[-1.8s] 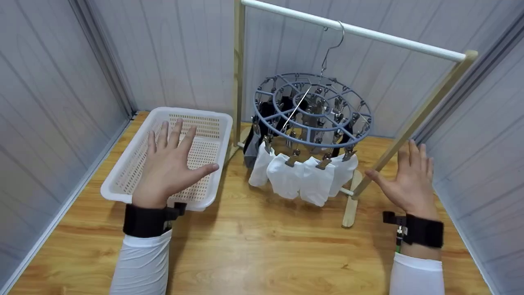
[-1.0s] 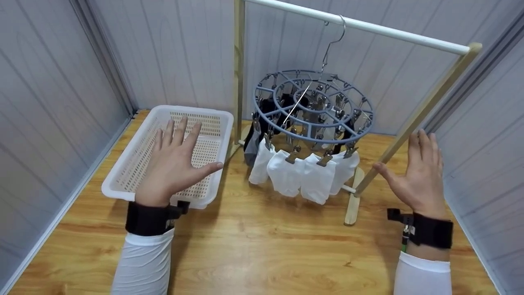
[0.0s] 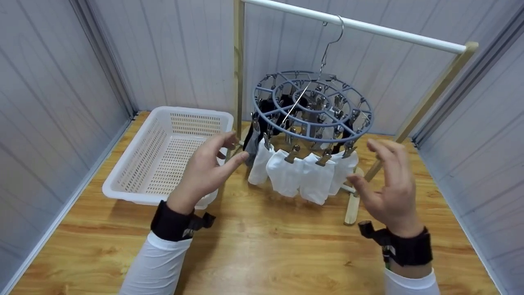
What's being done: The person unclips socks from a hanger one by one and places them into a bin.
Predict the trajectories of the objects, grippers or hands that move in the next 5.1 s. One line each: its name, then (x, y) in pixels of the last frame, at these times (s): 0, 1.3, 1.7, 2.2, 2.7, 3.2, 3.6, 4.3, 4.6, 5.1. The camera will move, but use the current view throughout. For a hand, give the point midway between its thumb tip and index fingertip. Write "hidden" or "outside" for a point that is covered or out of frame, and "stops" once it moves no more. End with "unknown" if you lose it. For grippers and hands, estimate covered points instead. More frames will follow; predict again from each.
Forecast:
white ankle sock: (284, 175) (285, 171) (284, 172) (282, 182) (284, 183) (284, 183) stops
left hand: (239, 144) (278, 170) (280, 175) (280, 174) (280, 175) (281, 177) (282, 179) (284, 182) stops
right hand: (358, 156) (296, 171) (294, 171) (294, 165) (294, 156) (292, 156) (294, 156) (297, 158) (297, 157) (300, 156)

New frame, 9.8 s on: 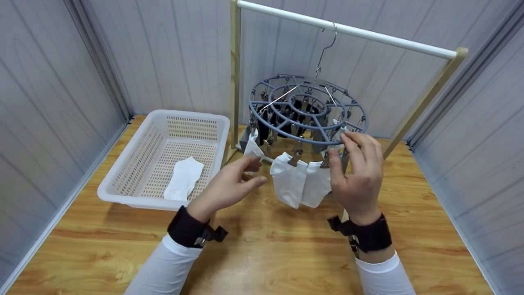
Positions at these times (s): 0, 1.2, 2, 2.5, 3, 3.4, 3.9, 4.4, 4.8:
white ankle sock: (288, 180) (280, 180) (281, 186) (281, 191) (283, 192) stops

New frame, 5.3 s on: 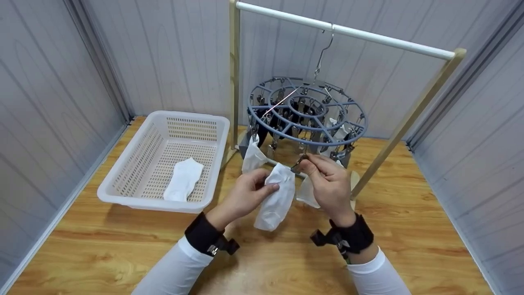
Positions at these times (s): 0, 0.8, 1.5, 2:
white ankle sock: (277, 197) (274, 195) (268, 191) (248, 178)
left hand: (275, 183) (273, 182) (266, 177) (246, 163)
right hand: (301, 158) (300, 155) (327, 148) (338, 140)

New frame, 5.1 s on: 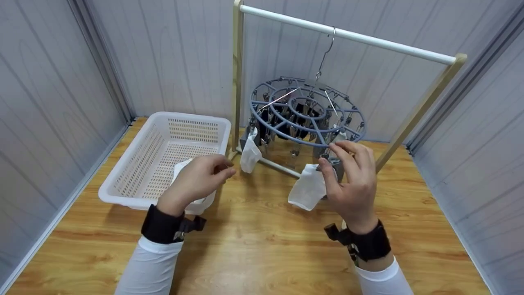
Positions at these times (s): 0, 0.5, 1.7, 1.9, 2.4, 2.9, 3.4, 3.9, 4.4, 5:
white ankle sock: (307, 188) (307, 188) (285, 185) (283, 183) (281, 185) (284, 190) (285, 194) (287, 196) (290, 199) (290, 201)

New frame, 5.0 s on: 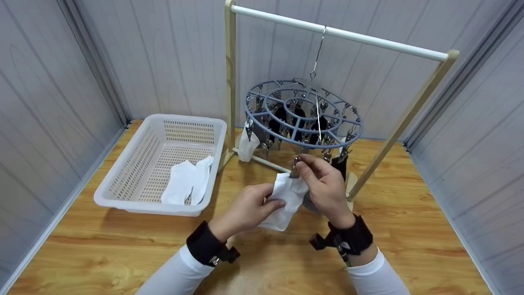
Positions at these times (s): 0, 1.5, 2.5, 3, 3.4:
white ankle sock: (285, 201) (268, 211) (254, 199) (238, 186) (226, 176)
left hand: (279, 200) (267, 202) (251, 190) (231, 178) (221, 170)
right hand: (295, 160) (299, 161) (306, 158) (333, 148) (336, 143)

